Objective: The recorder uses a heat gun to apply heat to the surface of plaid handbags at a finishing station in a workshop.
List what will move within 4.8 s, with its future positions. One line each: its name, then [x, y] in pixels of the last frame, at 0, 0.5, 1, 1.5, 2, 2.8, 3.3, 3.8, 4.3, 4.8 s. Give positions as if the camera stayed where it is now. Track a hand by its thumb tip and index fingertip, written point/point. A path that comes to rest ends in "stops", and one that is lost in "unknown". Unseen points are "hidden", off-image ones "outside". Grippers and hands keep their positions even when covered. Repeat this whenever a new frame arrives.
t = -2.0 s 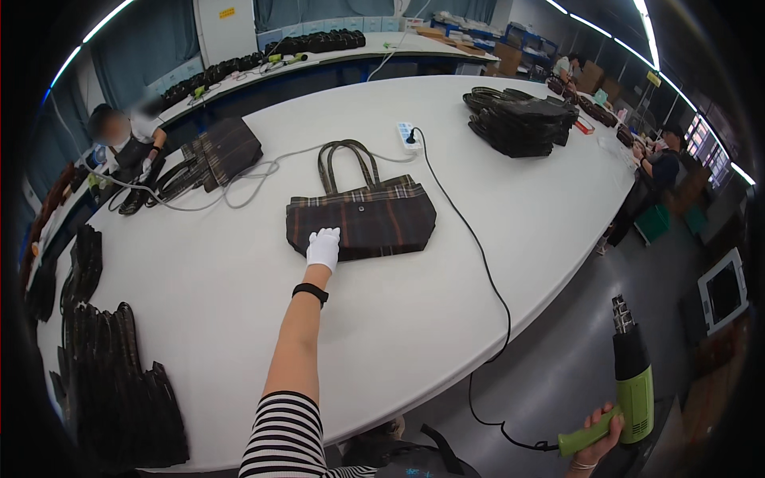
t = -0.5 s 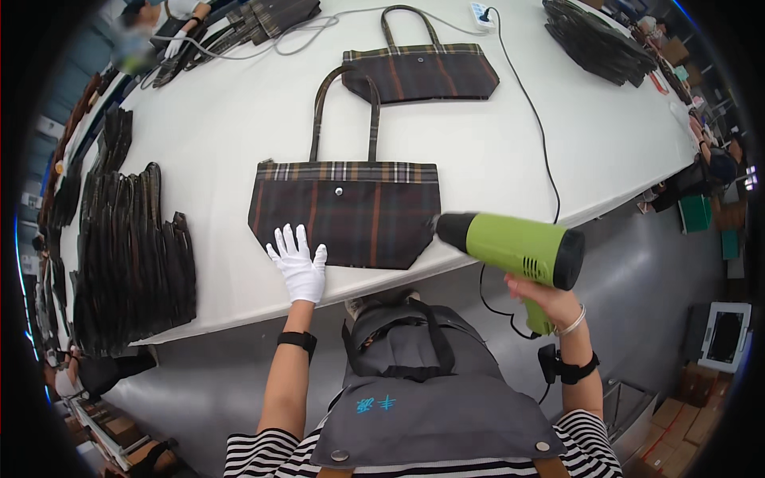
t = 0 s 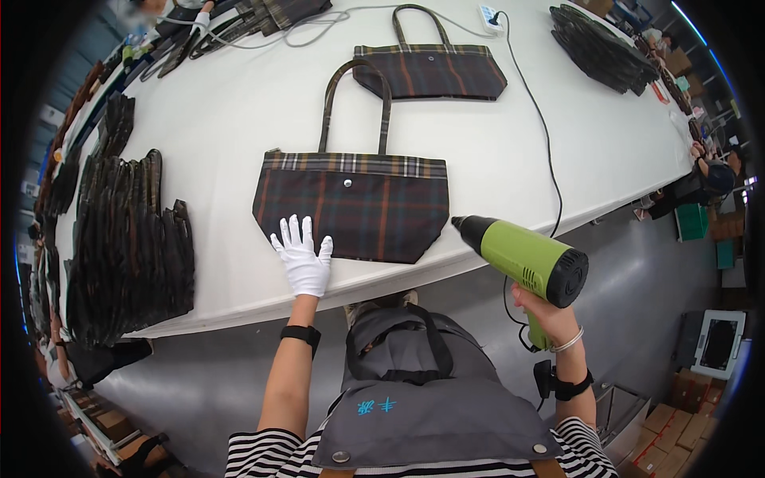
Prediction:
green heat gun: [524, 257] [481, 245] [445, 226] [453, 244] [373, 180] [309, 241] [508, 284] hidden hidden hidden
left hand: [327, 239]/[305, 217] [303, 251]/[288, 235] [301, 256]/[288, 239] [278, 257]/[260, 240] [257, 258]/[247, 250] [246, 264]/[231, 253] [278, 231]/[261, 212] [272, 242]/[254, 233] [263, 239]/[250, 234] [264, 238]/[255, 235]
right hand: [515, 299]/[516, 284] [475, 286]/[477, 270] [445, 268]/[446, 253] [443, 288]/[448, 272] [369, 230]/[374, 219] [320, 283]/[326, 259] [481, 327]/[488, 301] unknown

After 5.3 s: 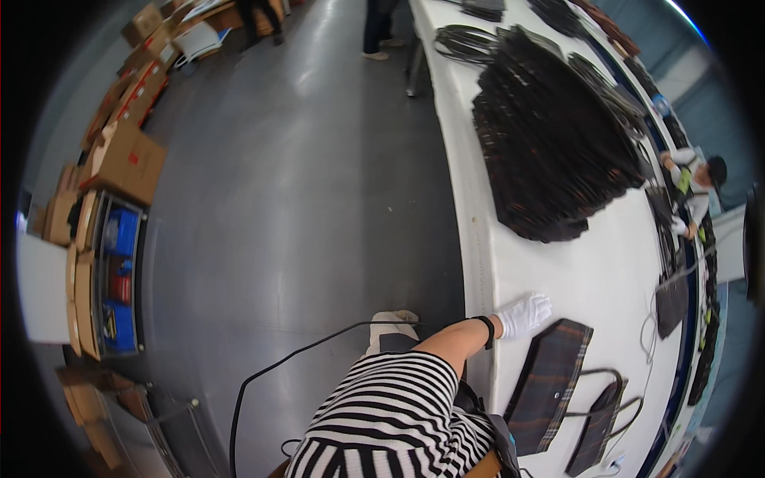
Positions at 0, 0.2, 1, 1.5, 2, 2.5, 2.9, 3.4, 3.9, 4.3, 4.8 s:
green heat gun: hidden hidden outside outside outside outside [461, 452] [474, 450] [476, 451] outside outside
dark plaid handbag: [547, 385] [547, 385] [546, 393] [545, 395] [541, 408] [547, 404] [545, 402] [547, 401] [549, 402] [556, 414] [549, 427]
left hand: [532, 323]/[539, 311] [530, 340]/[545, 324] [528, 418]/[531, 407] [535, 409]/[536, 393] [530, 410]/[537, 397] [530, 393]/[530, 377] [534, 367]/[530, 353] [538, 369]/[530, 350] [540, 364]/[532, 360] [518, 404]/[540, 395] [526, 392]/[537, 394]

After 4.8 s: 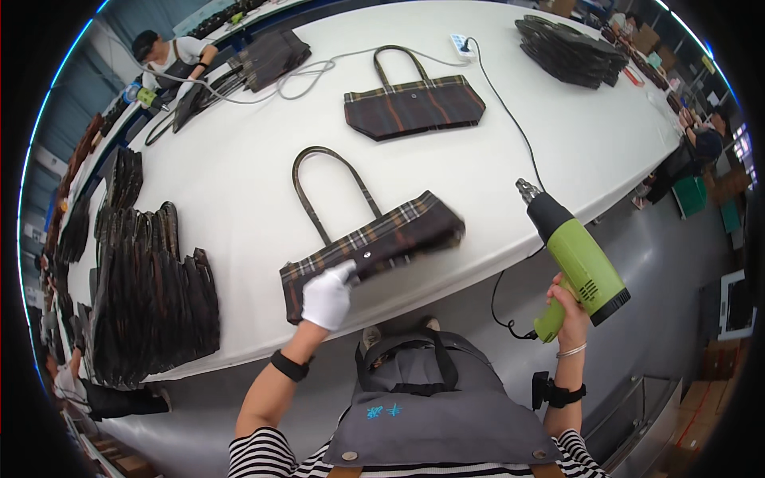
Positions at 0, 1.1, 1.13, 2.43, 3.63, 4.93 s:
green heat gun: [577, 257] [476, 271] [474, 278] [397, 244] [348, 274] [482, 163]
dark plaid handbag: [373, 253] [312, 255] [311, 256] [298, 253] [296, 250] [338, 234]
left hand: [349, 281]/[350, 263] [290, 286]/[301, 295] [288, 287]/[299, 294] [258, 282]/[267, 292] [241, 311]/[254, 316] [306, 256]/[309, 261]
right hand: [553, 289]/[559, 273] [479, 314]/[478, 293] [480, 314]/[479, 294] [407, 285]/[405, 271] [363, 313]/[362, 282] [497, 202]/[492, 196]

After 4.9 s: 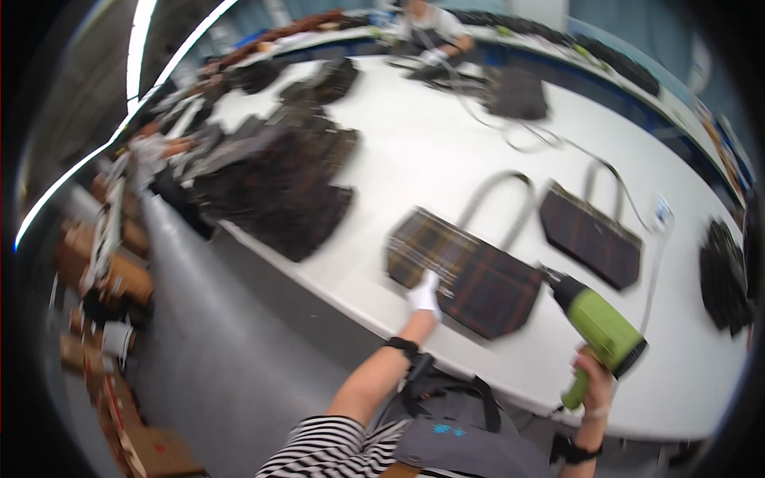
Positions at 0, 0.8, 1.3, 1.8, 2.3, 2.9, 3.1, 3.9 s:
green heat gun: [598, 323] [646, 339] [660, 413] [644, 435] [615, 469] [623, 392] [607, 368] [578, 309]
dark plaid handbag: [464, 275] [206, 152] [234, 149] [250, 150] stops
dark plaid handbag: [591, 237] [591, 237] [591, 237] [591, 237] [588, 234] [520, 274] [510, 277] [500, 280]
left hand: [430, 268]/[427, 272] [158, 171]/[154, 177] [174, 169]/[154, 191] [511, 223]/[503, 194] [557, 249]/[566, 228] [450, 286]/[475, 271] [438, 302]/[462, 281] [432, 304]/[431, 273]
right hand: [581, 358]/[582, 351] [611, 364]/[623, 347] [623, 421]/[638, 407] [614, 443]/[628, 432] [590, 472]/[604, 464] [600, 408]/[604, 400] [587, 390]/[595, 379] [564, 335]/[565, 329]

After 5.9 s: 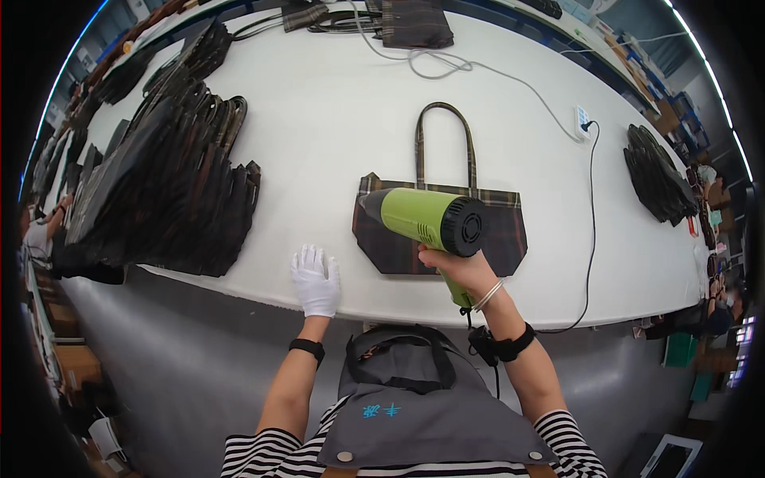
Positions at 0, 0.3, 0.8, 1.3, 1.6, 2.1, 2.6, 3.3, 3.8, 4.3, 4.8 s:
green heat gun: [421, 216] [436, 226] [437, 239] [459, 310] [477, 313] [435, 301] [531, 331] [549, 329] [517, 309] [570, 286] [602, 295]
dark plaid handbag: [440, 233] [440, 233] [440, 233] [440, 233] [440, 233] [440, 233] [440, 233] [485, 230] [494, 226] [520, 230] [553, 228]
left hand: [331, 263]/[318, 252] [328, 265]/[319, 255] [330, 264]/[323, 254] [324, 266]/[320, 252] [323, 267]/[316, 251] [315, 268]/[304, 250] [322, 265]/[308, 246] [413, 232]/[408, 233] [414, 229]/[417, 231] [418, 243]/[420, 240] [484, 277]/[463, 234]
right hand: [428, 254]/[429, 243] [438, 266]/[438, 256] [436, 280]/[439, 264] [454, 351]/[463, 320] [464, 356]/[475, 329] [435, 343]/[438, 316] [510, 365]/[521, 348] [524, 352]/[530, 345] [502, 341]/[512, 324] [550, 309]/[555, 301] [585, 317]/[588, 308]

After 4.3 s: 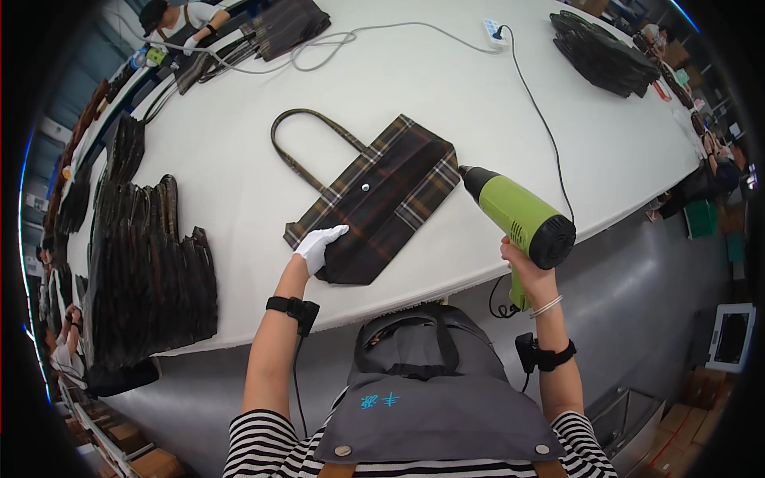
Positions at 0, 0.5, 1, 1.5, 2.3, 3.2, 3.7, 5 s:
green heat gun: [516, 215] [562, 210] [589, 202] [601, 209] [496, 265] [491, 274] [474, 253] [452, 263]
dark plaid handbag: [375, 201] [374, 198] [375, 254] [318, 161] [342, 218] [347, 215] [336, 223] [341, 220]
left hand: [345, 235]/[350, 229] [419, 242]/[386, 207] [359, 293]/[366, 274] [280, 199]/[289, 195] [347, 249]/[354, 267] [353, 256]/[356, 265] [340, 263]/[341, 271] [284, 278]/[295, 281]
right hand: [501, 251]/[506, 239] [549, 243]/[551, 232] [574, 236]/[577, 221] [584, 240]/[588, 217] [496, 306]/[495, 289] [489, 313]/[489, 296] [468, 296]/[484, 264] [460, 310]/[458, 279]

